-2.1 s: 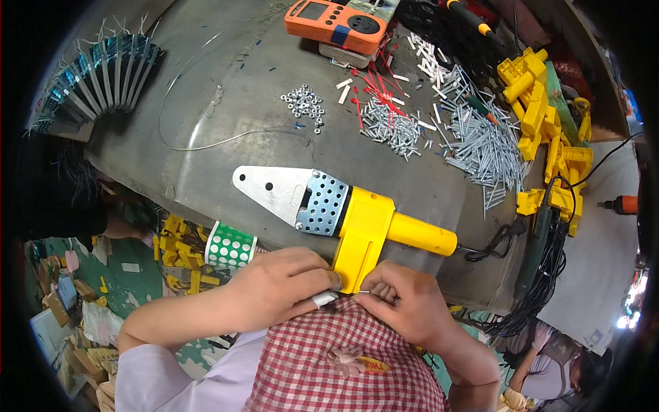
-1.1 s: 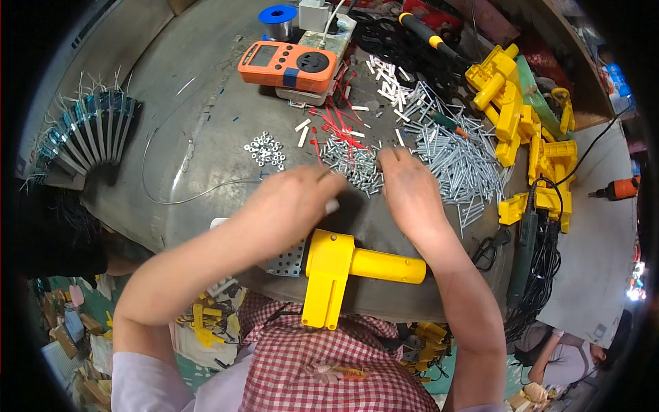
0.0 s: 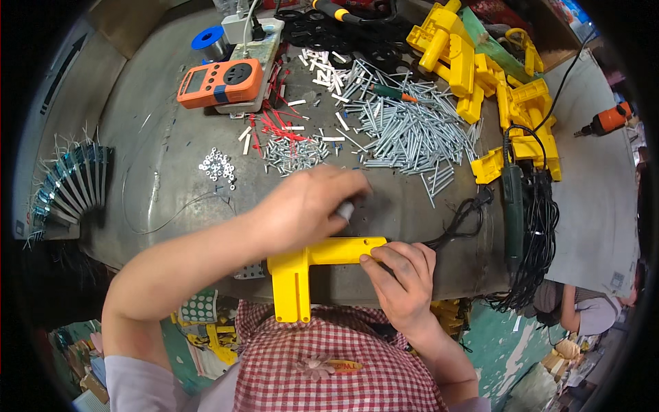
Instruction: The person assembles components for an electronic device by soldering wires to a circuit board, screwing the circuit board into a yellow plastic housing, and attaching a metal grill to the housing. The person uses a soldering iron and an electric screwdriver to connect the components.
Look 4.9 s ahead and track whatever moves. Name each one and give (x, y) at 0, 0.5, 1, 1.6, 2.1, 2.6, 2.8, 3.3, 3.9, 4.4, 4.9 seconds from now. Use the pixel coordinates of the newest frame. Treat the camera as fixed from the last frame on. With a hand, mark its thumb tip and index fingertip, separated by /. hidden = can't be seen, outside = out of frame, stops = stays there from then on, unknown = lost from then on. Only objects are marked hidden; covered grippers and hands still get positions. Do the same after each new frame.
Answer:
yellow pipe welder with metal plate and cord: (290, 262) (274, 245) (299, 264) (290, 247) (285, 262) (284, 250) (298, 237) (284, 230) (301, 234) stops
dark green electric screwdriver: (514, 211) (514, 211) (514, 211) (514, 211) (514, 211) (514, 211) (512, 200) (520, 223) (477, 252) (478, 262) (455, 289)
long silver screw: hidden hidden (440, 174) (332, 261) (306, 250) hidden hidden hidden hidden hidden hidden
left hand: (341, 213)/(356, 194) (344, 271)/(372, 241) (357, 213)/(366, 186) (320, 204)/(333, 179) (298, 221)/(323, 189) (297, 229)/(311, 212) (320, 238)/(324, 208) (355, 258)/(365, 224) (361, 261)/(370, 227) (360, 264)/(369, 230) (362, 260)/(365, 234)
right hand: (372, 273)/(368, 259) (430, 195)/(439, 193) (443, 168)/(446, 161) (357, 269)/(357, 260) (330, 265)/(325, 245) (407, 240)/(415, 220) (507, 229)/(526, 208) (496, 233)/(506, 170) (414, 278)/(455, 180) (458, 309)/(500, 179) (400, 340)/(448, 231)

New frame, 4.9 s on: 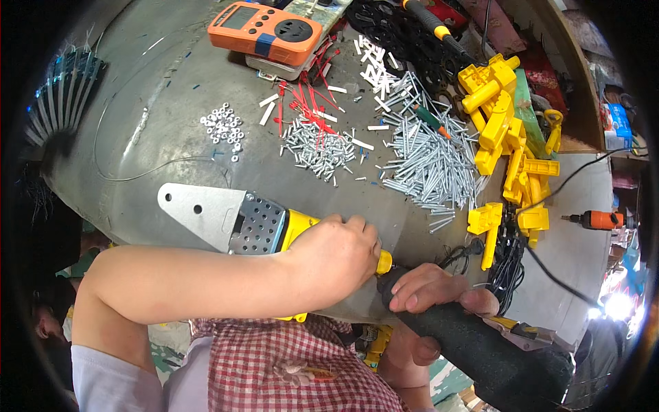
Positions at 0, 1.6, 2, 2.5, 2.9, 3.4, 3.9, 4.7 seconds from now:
yellow pipe welder with metal plate and cord: (297, 229) (333, 247) (329, 246) (320, 283) (318, 286) (313, 271) stops
dark green electric screwdriver: (484, 348) outside outside (448, 340) (437, 327) (478, 292) (455, 280) (439, 268)
left hand: (350, 274)/(360, 249) (305, 251)/(355, 225) (303, 253)/(348, 223) (297, 285)/(337, 277) (301, 289)/(338, 278) (277, 290)/(310, 240) (281, 282)/(295, 227) (284, 267)/(303, 233)
right hand: (404, 374)/(480, 295) outside/(421, 336) (329, 410)/(376, 346) (409, 343)/(458, 222) (355, 351)/(415, 233) (532, 304)/(525, 247) (496, 281)/(489, 253) (480, 264)/(471, 243)

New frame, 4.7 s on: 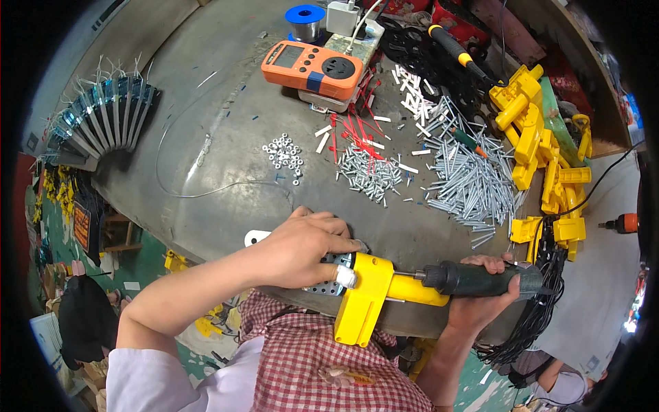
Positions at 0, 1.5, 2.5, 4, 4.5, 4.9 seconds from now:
dark green electric screwdriver: (479, 280) (476, 294) (480, 293) (485, 288) (490, 312) (480, 309)
left hand: (338, 279)/(356, 249) (320, 267)/(317, 257) (317, 269)/(313, 264) (323, 271)/(334, 259) (331, 290)/(340, 251) (332, 278)/(355, 234)
right hand: (517, 276)/(510, 256) (516, 296)/(512, 269) (518, 294)/(514, 269) (522, 289)/(517, 268) (529, 313)/(526, 281) (517, 314)/(517, 284)

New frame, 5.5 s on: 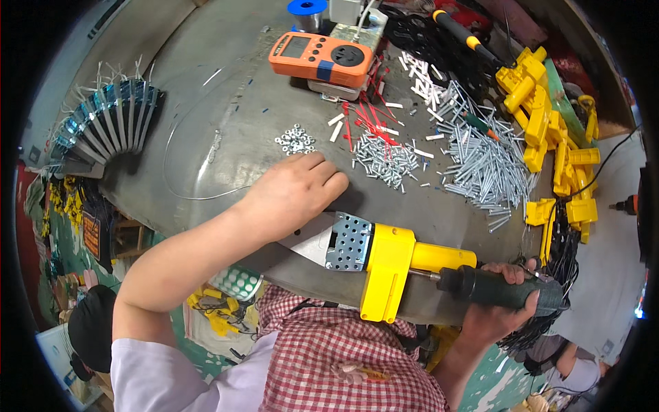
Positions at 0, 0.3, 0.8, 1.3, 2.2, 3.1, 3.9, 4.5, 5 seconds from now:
yellow pipe welder with metal plate and cord: (389, 252) (389, 252) (386, 250) (384, 250) (376, 252) (326, 253) (255, 144) (225, 154) (225, 154)
dark green electric screwdriver: (499, 290) (497, 288) (496, 289) (496, 288) (498, 287) (554, 284) stops
left hand: (317, 201)/(329, 185) (323, 220)/(329, 210) (338, 268)/(333, 263) (339, 272)/(338, 261) (340, 275)/(346, 263) (308, 278)/(311, 217) (219, 273)/(214, 263) (250, 286)/(251, 272) (251, 289)/(249, 272)
right hand: (537, 293)/(533, 260) (535, 292)/(531, 258) (535, 293)/(531, 264) (536, 292)/(533, 264) (537, 290)/(533, 264) (497, 253)/(506, 241) (346, 31)/(367, 24) (259, 278)/(255, 268) (261, 276)/(258, 269)

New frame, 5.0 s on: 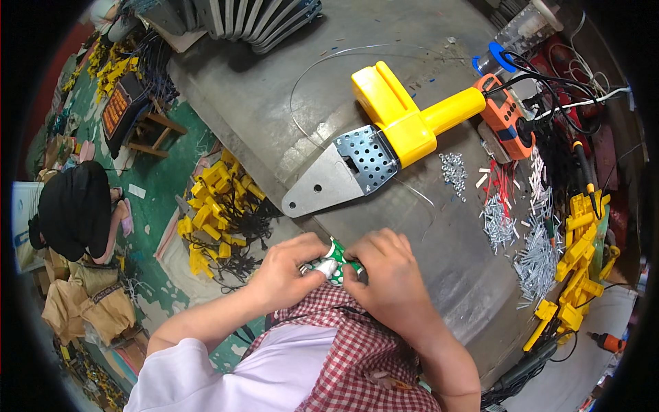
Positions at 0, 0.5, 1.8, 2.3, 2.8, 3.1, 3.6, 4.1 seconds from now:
yellow pipe welder with metal plate and cord: (409, 139) (402, 138) (188, 242) hidden hidden hidden hidden hidden
black plastic ring spacer: hidden hidden (552, 183) (565, 211) (463, 290) (461, 288) (465, 324) (448, 306)
metal heating plate with grill and white wires: hidden hidden hidden (171, 18) (136, 17) (410, 258) (397, 253) (389, 254)
left hand: (322, 273)/(328, 254) (339, 225)/(334, 203) (207, 271)/(206, 249) (188, 32)/(162, 34) (170, 11)/(139, 22) (375, 264)/(410, 228) (431, 307)/(448, 296) (427, 309)/(469, 286)
right hand: (352, 267)/(356, 260) (415, 108)/(417, 103) (543, 183)/(546, 183) (551, 208)/(558, 206) (454, 304)/(464, 295) (451, 309)/(463, 301) (449, 334)/(481, 314) (444, 309)/(480, 278)

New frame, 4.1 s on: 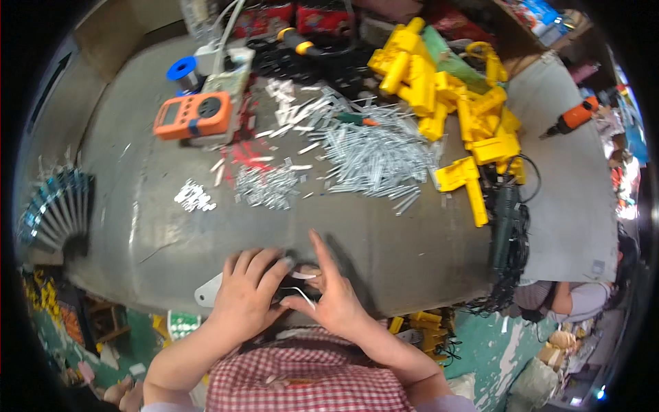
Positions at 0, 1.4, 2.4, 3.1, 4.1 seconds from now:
metal heating plate with grill and white wires: (218, 289) (268, 283) (268, 283) (252, 282) (235, 284)
yellow plastic housing half: (460, 177) (253, 212) (292, 225) (351, 260) (321, 257)
long silver screw: hidden (400, 190) (323, 234) hidden hidden
left hand: (286, 302)/(287, 260) (249, 245)/(236, 207) (281, 274)/(269, 228) (309, 301)/(303, 251) (307, 301)/(295, 253)
right hand: (294, 293)/(316, 234) (407, 197)/(403, 186) (325, 240)/(337, 220) (354, 296)/(344, 274) (376, 272)/(369, 238)

